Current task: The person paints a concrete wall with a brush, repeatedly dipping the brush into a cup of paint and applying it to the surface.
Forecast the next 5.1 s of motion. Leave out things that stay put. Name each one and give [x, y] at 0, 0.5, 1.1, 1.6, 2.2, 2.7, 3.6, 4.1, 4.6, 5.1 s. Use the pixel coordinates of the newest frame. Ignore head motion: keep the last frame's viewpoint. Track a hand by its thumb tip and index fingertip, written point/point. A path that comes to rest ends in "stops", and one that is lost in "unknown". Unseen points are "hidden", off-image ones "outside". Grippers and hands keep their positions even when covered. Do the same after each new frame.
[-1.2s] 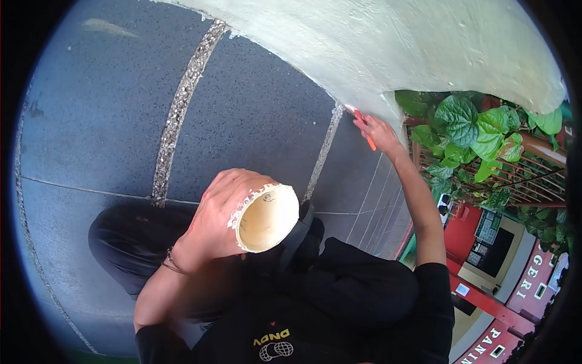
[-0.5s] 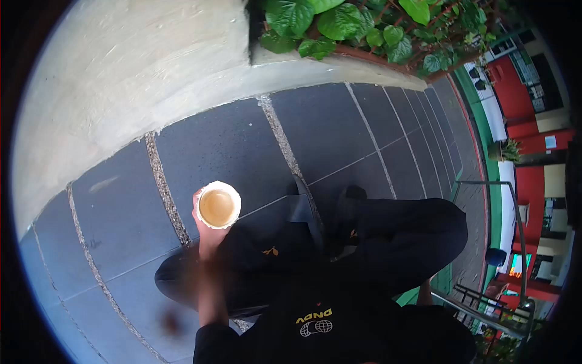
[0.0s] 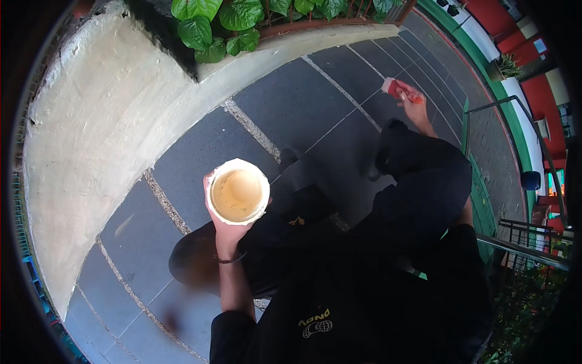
plastic cup of cream paint: [237, 192] [313, 105] [376, 70] [340, 74] [336, 52] [340, 46] [288, 102] [280, 105] [286, 101] [292, 100]
red paintbrush with orange handle tip: [401, 91] [345, 60] [417, 60] [422, 40] [343, 34] [363, 19] [331, 66] [331, 62] [296, 64] [296, 61]
left hand: [268, 203]/[225, 172] [340, 112]/[299, 88] [394, 81]/[372, 58] [353, 80]/[330, 57] [345, 57]/[327, 39] [348, 52]/[335, 39] [301, 100]/[277, 96] [292, 103]/[268, 101] [297, 97]/[272, 99] [303, 99]/[279, 95]
right hand: [398, 91]/[398, 85] [348, 55]/[343, 50] [421, 58]/[416, 55] [426, 39]/[418, 31] [333, 37]/[339, 36] [361, 8]/[363, 17] [339, 63]/[333, 66] [333, 59]/[330, 61] [295, 64]/[297, 56] [292, 62]/[294, 53]

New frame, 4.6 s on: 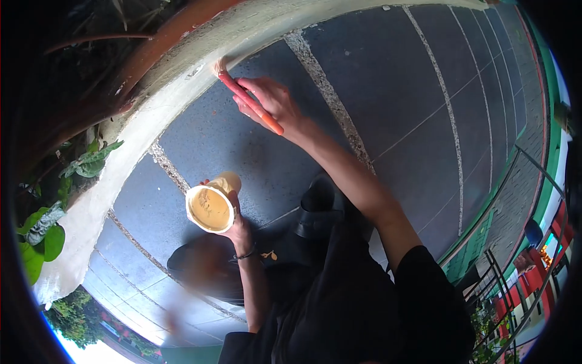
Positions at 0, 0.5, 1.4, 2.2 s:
plastic cup of cream paint: [214, 205] [217, 216] [213, 231] [212, 245]
red paintbrush with orange handle tip: [246, 96] [242, 93] [212, 88] [222, 62]
left hand: [234, 192]/[195, 193] [240, 205]/[200, 198] [238, 222]/[193, 221] [234, 241]/[193, 234]
right hand: [244, 92]/[250, 73] [235, 92]/[237, 71] [214, 81]/[197, 68] [226, 68]/[207, 55]

